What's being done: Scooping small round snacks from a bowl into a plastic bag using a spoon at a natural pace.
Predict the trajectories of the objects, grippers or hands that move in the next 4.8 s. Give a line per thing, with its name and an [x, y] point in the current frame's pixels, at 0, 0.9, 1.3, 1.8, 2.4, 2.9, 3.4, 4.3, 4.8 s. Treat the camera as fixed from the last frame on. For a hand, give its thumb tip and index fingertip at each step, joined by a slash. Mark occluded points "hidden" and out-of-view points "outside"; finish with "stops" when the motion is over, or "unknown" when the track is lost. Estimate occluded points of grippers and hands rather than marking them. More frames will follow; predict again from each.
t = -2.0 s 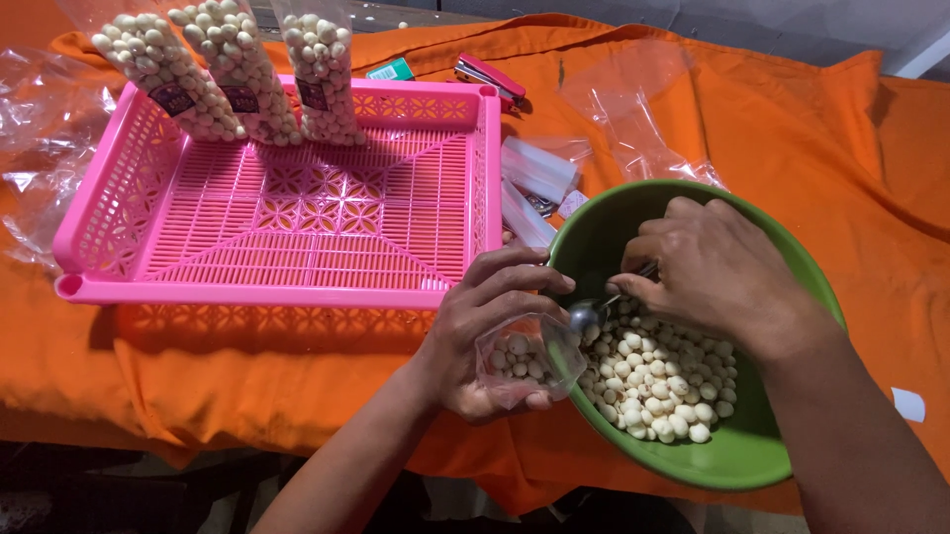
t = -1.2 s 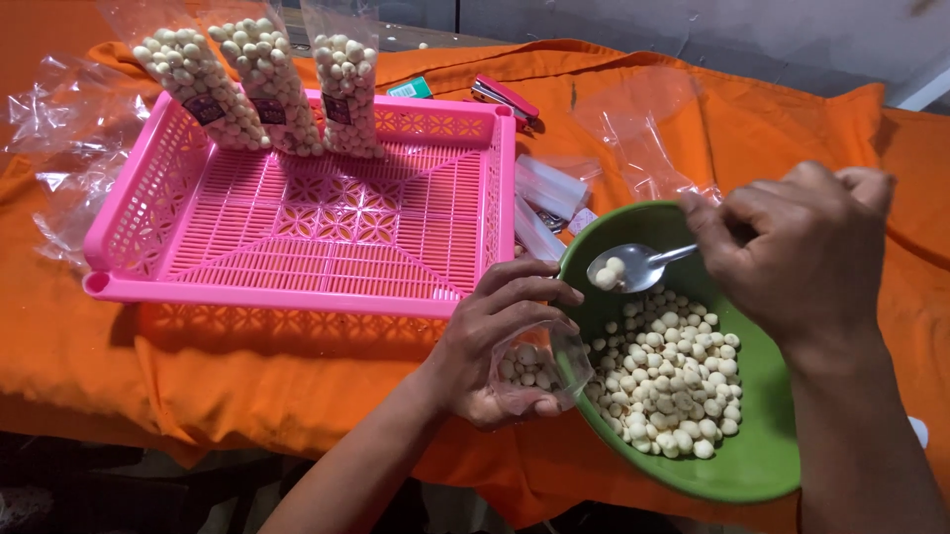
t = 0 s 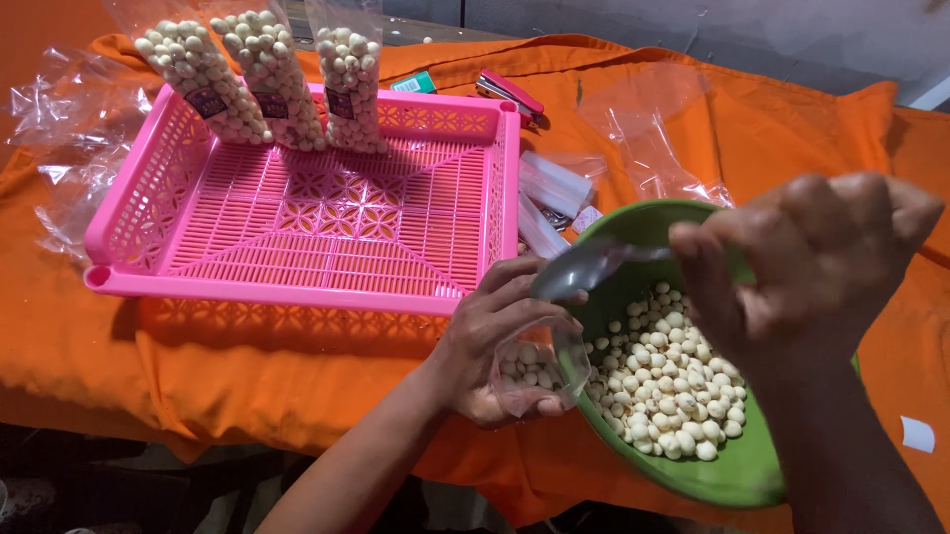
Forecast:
metal spoon: [609, 260] [605, 324] [612, 329] [617, 316] [661, 274] [578, 310] [664, 261] [612, 330] [612, 315]
round white snack: hidden hidden hidden hidden [624, 292] [541, 383] hidden hidden hidden
right hand: [683, 230]/[722, 255] [621, 314]/[628, 285] [622, 313]/[638, 297] [618, 281]/[653, 282] [697, 181]/[760, 258] [651, 247]/[693, 298] [692, 205]/[746, 236] [630, 298]/[641, 283] [633, 297]/[645, 265]

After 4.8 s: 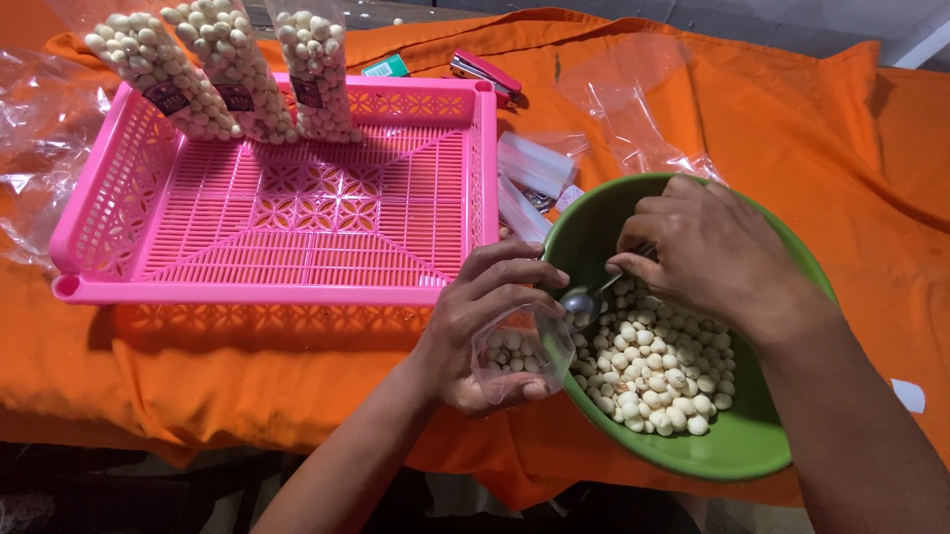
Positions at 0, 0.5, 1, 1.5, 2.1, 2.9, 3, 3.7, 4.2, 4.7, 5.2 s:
metal spoon: [597, 295] [600, 288] [615, 274] [604, 290] [594, 293] [605, 284] [617, 268] [595, 290] [595, 280] [617, 271] [595, 308]
spoonful of round white snacks: hidden hidden hidden hidden hidden [573, 309] [581, 286] [548, 314] hidden hidden hidden
left hand: [546, 390]/[558, 316] [548, 387]/[558, 316] [546, 388]/[556, 318] [548, 389]/[558, 318] [549, 392]/[558, 321] [548, 392]/[558, 319] [551, 389]/[559, 320] [546, 391]/[556, 296] [547, 389]/[558, 286] [547, 385]/[559, 315] [545, 387]/[558, 315]
right hand: [617, 276]/[628, 242] [617, 269]/[633, 242] [631, 248]/[656, 233] [626, 268]/[636, 245] [613, 268]/[629, 251] [613, 250]/[647, 247] [628, 231]/[665, 228] [653, 200]/[715, 273] [657, 210]/[711, 254] [647, 265]/[652, 233] [619, 299]/[620, 263]

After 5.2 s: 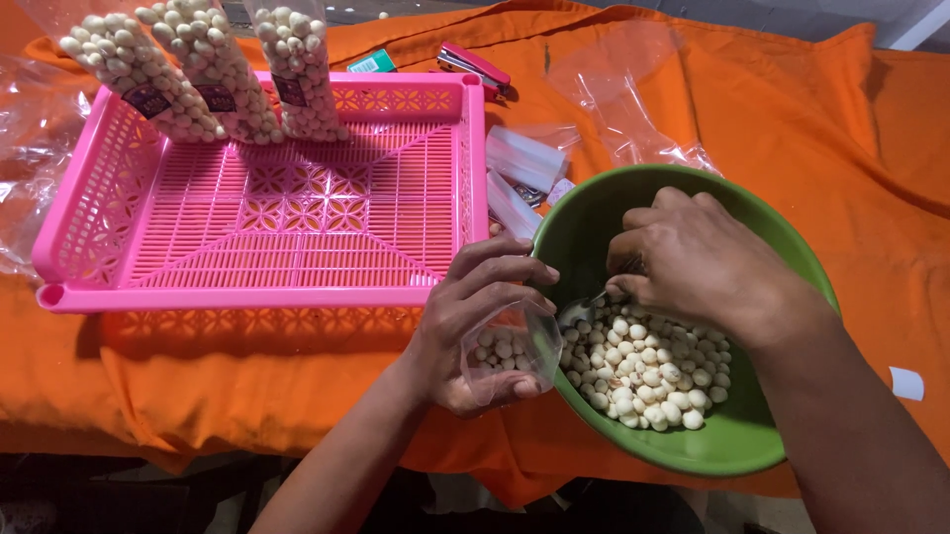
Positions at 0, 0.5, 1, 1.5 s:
right hand: [613, 295]/[614, 258] [602, 279]/[610, 251] [598, 287]/[610, 255] [606, 300]/[623, 277]

